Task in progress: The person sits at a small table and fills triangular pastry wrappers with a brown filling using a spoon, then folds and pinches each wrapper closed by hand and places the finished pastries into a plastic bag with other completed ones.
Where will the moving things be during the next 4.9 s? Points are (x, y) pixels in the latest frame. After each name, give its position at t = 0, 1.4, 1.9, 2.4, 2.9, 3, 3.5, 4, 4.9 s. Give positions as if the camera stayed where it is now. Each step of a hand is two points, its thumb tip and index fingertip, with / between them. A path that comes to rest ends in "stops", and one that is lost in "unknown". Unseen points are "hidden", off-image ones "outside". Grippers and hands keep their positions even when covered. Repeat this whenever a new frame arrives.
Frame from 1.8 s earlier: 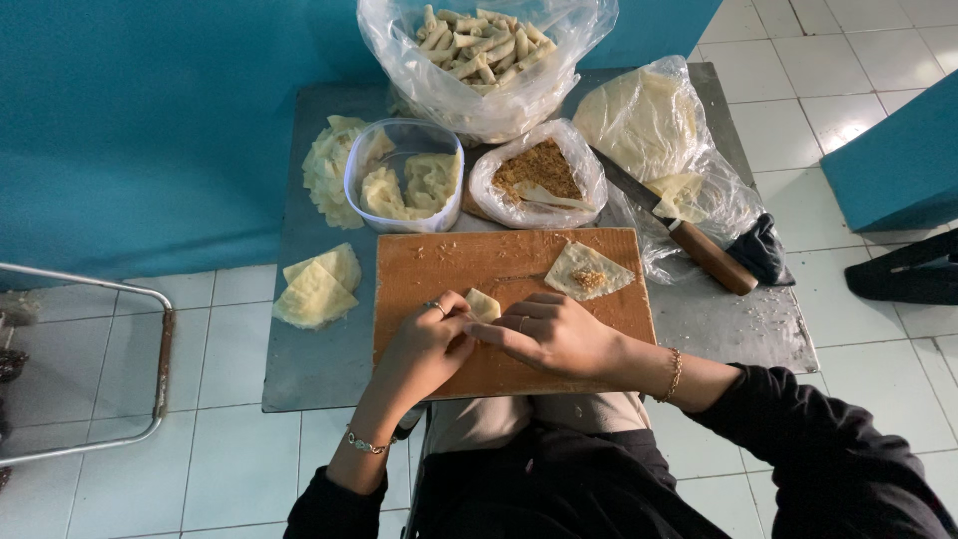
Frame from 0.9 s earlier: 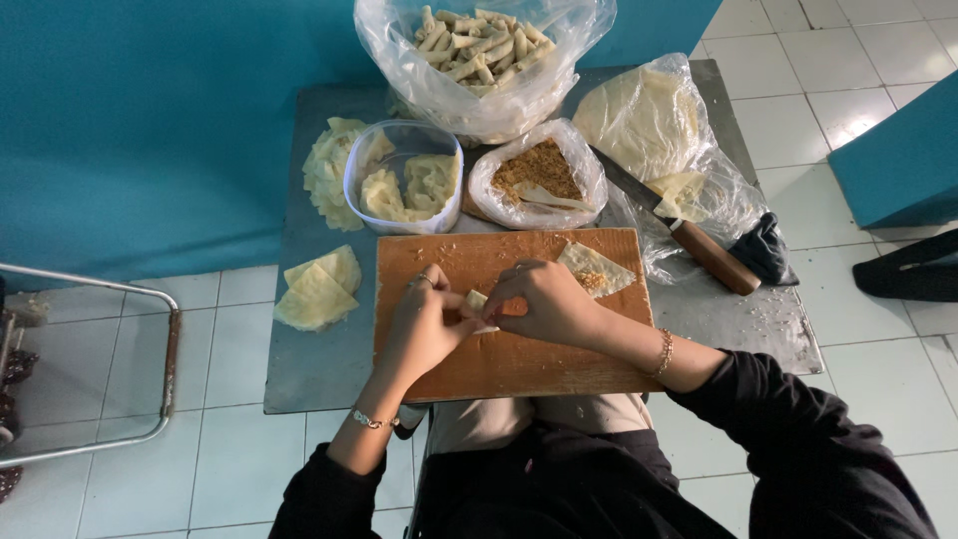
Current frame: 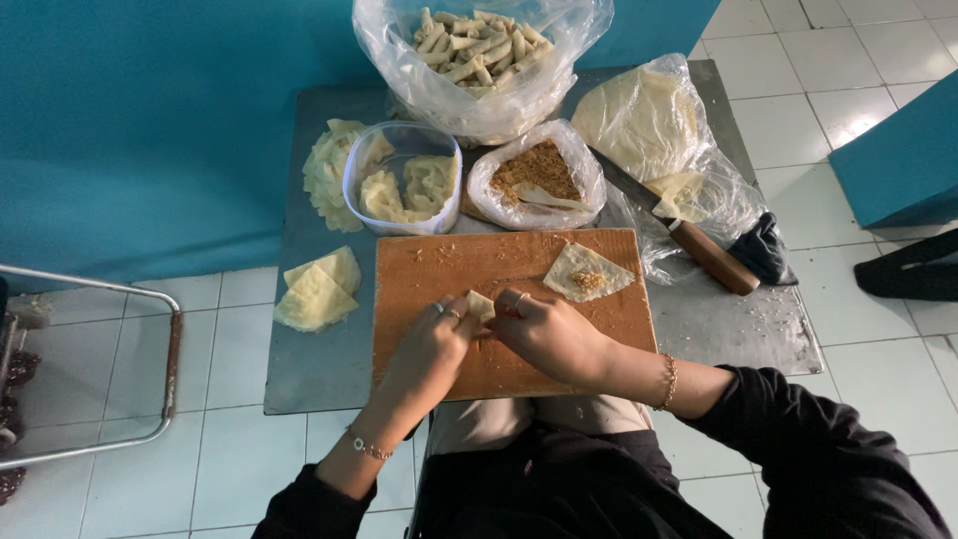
filled triangular pastry wrapper: (481, 307) (474, 301) (474, 299) (470, 297) (464, 295) (464, 292) (474, 279) (544, 70) hidden
left hand: (466, 333)/(475, 311) (465, 318)/(464, 313) (470, 317)/(463, 309) (472, 305)/(466, 300) (460, 301)/(457, 296) (459, 300)/(468, 289) (456, 298)/(462, 281) (451, 279)/(449, 258) (554, 287)/(539, 277)
right hand: (496, 338)/(497, 330) (498, 320)/(481, 306) (487, 323)/(481, 308) (495, 313)/(478, 296) (498, 308)/(476, 287) (500, 310)/(476, 287) (491, 290)/(466, 261) (577, 103)/(591, 95) (562, 201)/(565, 191)

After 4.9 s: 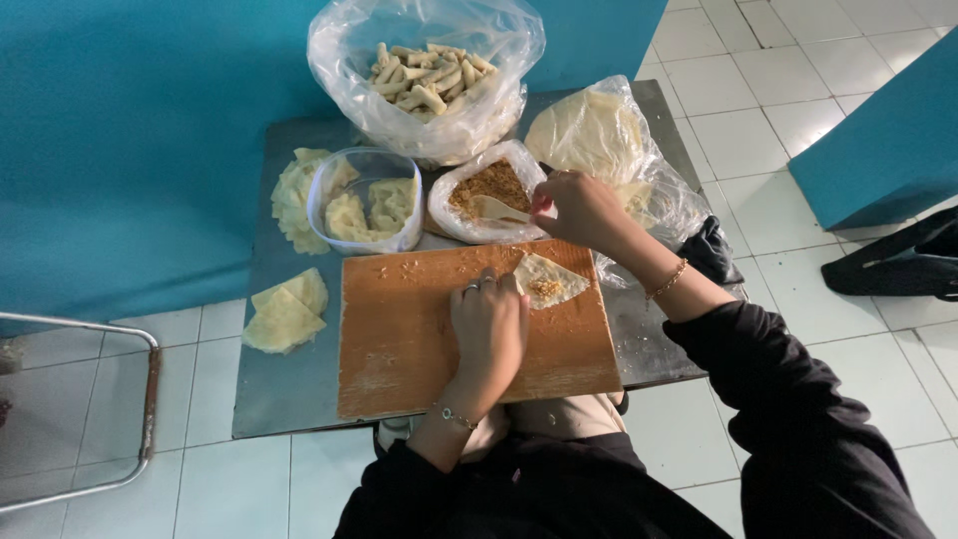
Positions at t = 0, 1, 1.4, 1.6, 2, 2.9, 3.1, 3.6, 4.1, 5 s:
small plastic spoon: (504, 211) (577, 271) (570, 276) (567, 277) (531, 199) (504, 218) stops
left hand: (524, 300)/(509, 290) (517, 294)/(504, 294) (518, 291)/(506, 293) (520, 292)/(510, 292) (526, 285)/(511, 281) (538, 293)/(539, 268) (533, 302)/(543, 269) (534, 304)/(551, 279) (533, 306)/(550, 283) (544, 298)/(539, 264)
right hand: (528, 216)/(530, 207) (628, 269)/(624, 259) (624, 291)/(611, 276) (625, 289)/(614, 278) (587, 212)/(576, 199) (561, 289)/(568, 265) (553, 294)/(554, 257) (560, 290)/(568, 250) (563, 296)/(549, 252) (561, 287)/(546, 247)

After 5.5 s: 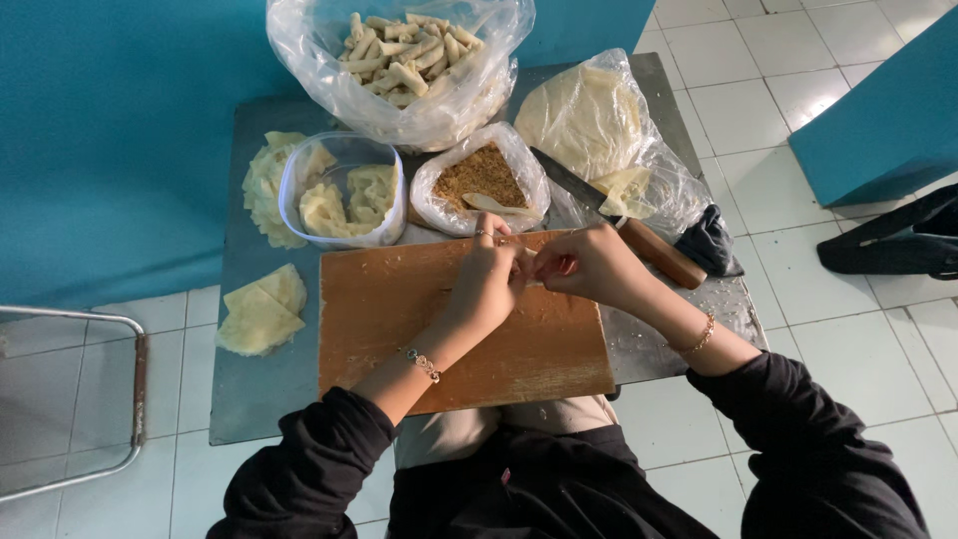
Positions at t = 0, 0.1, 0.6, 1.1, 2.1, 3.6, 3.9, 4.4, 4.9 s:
filled triangular pastry wrapper: (527, 264) (525, 264) (534, 265) (526, 258) (528, 255) (515, 244) (498, 82) hidden hidden
stack of triangular wrappers: (260, 314) (260, 314) (260, 314) (260, 314) (260, 314) (260, 314) (260, 314) (270, 313) (283, 304)
left hand: (523, 271)/(522, 270) (521, 269)/(517, 266) (521, 280)/(519, 271) (519, 267)/(503, 262) (519, 267)/(518, 262) (477, 265)/(472, 249) (279, 279)/(260, 263) (282, 284)/(248, 279) (276, 278)/(257, 275)
right hand: (543, 279)/(538, 266) (543, 278)/(542, 264) (549, 291)/(543, 271) (542, 276)/(539, 260) (543, 274)/(537, 258) (531, 239)/(515, 223) (547, 107)/(545, 87) (523, 158)/(515, 105) (410, 315)/(381, 284)

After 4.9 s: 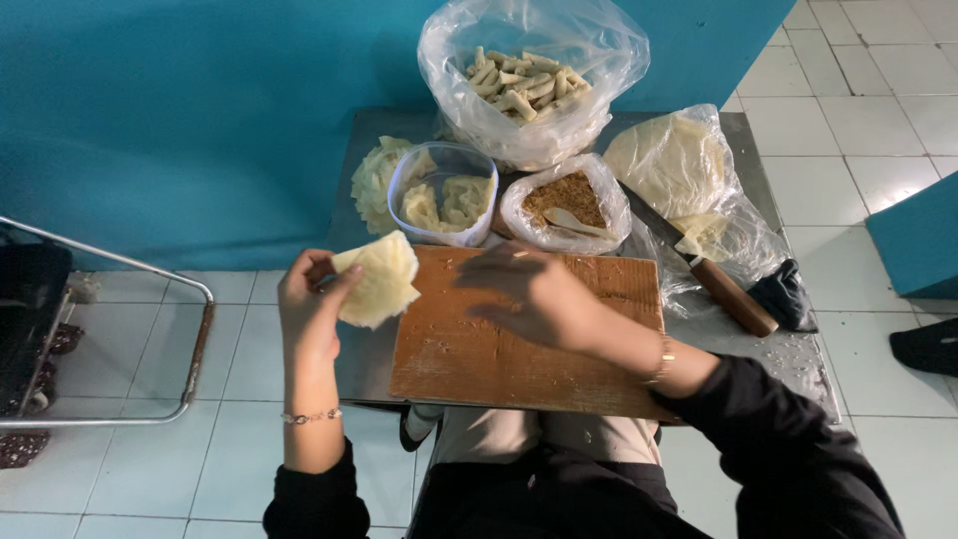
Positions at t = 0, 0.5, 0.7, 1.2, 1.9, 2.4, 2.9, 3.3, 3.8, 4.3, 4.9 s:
stack of triangular wrappers: (376, 280) (401, 306) (371, 303) (373, 305) (371, 301) (363, 306) stops
pale triangular wrapper: hidden (407, 284) (449, 267) (540, 265) (544, 311) (543, 310) (527, 325) (513, 339) (508, 349) (491, 341) (504, 346)
pale triangular wrapper: hidden hidden hidden hidden hidden (334, 253) (470, 358) (493, 361) (492, 352) hidden hidden
left hand: (358, 264)/(342, 258) (383, 268)/(380, 278) (358, 262)/(355, 270) (375, 306)/(361, 284) (383, 286)/(365, 273) (328, 225)/(321, 229) (444, 345)/(451, 331) (525, 383)/(519, 366) (486, 364)/(492, 341) (454, 349)/(481, 333) (473, 360)/(491, 342)
right hand: (476, 316)/(457, 282) (435, 296)/(434, 288) (469, 262)/(461, 257) (566, 262)/(559, 253) (566, 310)/(555, 297) (566, 307)/(556, 298) (550, 328)/(543, 313) (540, 388)/(524, 361) (532, 383)/(515, 366) (516, 383)/(498, 376) (494, 379)/(510, 360)

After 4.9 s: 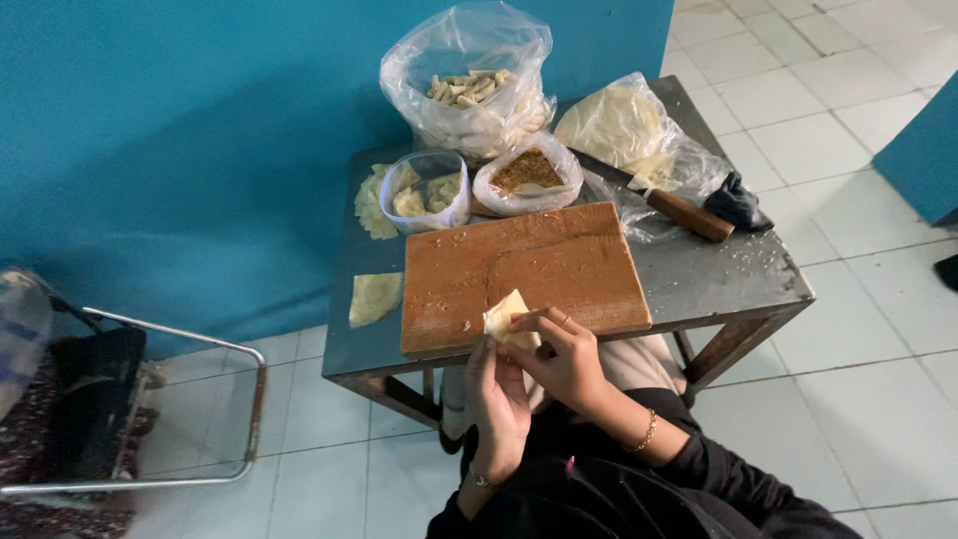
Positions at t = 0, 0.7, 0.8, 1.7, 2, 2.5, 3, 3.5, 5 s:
pale triangular wrapper: (510, 319) (518, 311) (521, 312) (524, 324) (521, 325) (531, 343) (535, 343) (524, 343) (516, 338)
left hand: (485, 338)/(500, 320) (520, 343)/(516, 324) (521, 344)/(517, 324) (515, 350)/(519, 349) (526, 355)/(522, 346) (520, 355)/(515, 349) (534, 358)/(526, 353) (525, 360)/(518, 359) (496, 349)/(480, 338)
right hand: (506, 349)/(517, 329) (533, 337)/(533, 326) (536, 337)/(536, 328) (528, 357)/(537, 340) (538, 346)/(543, 342) (544, 330)/(542, 329) (546, 331)/(554, 326) (542, 340)/(543, 330) (541, 350)/(537, 342)

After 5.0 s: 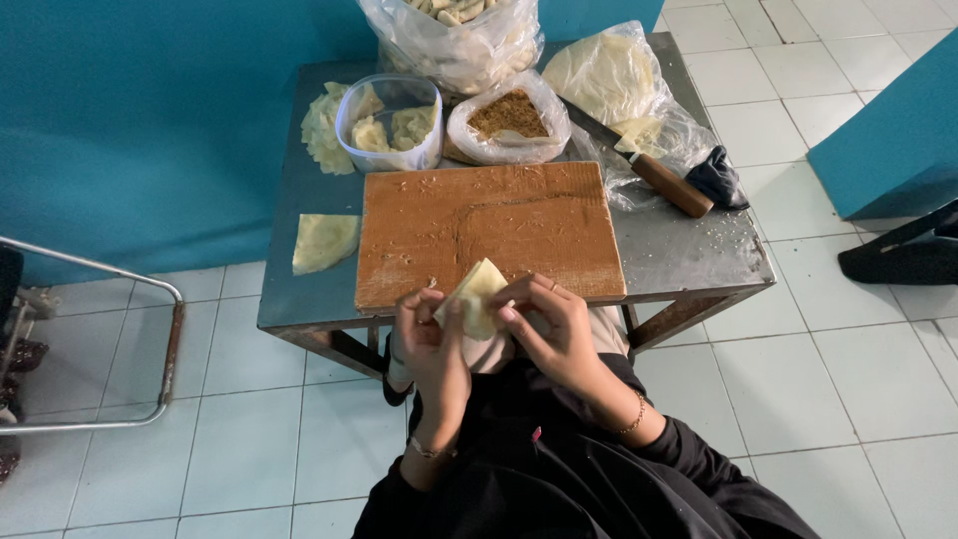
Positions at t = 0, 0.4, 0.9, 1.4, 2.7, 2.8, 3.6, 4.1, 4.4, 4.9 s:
pale triangular wrapper: (477, 296) (476, 311) (482, 300) (534, 273) (493, 333) (493, 331) (502, 328) (499, 326) stops
left hand: (455, 307)/(439, 294) (439, 298)/(436, 285) (483, 321)/(439, 264) (441, 279)/(414, 249) (501, 336)/(471, 302) (500, 339)/(469, 308) (504, 352)/(488, 315) stops
right hand: (504, 311)/(500, 303) (499, 326)/(499, 302) (501, 356)/(497, 306) (566, 251)/(552, 262) (513, 360)/(525, 325) (515, 362)/(523, 326) (521, 345)/(529, 342) (519, 345)/(526, 340) (516, 345)/(517, 335) (516, 345)/(516, 331)

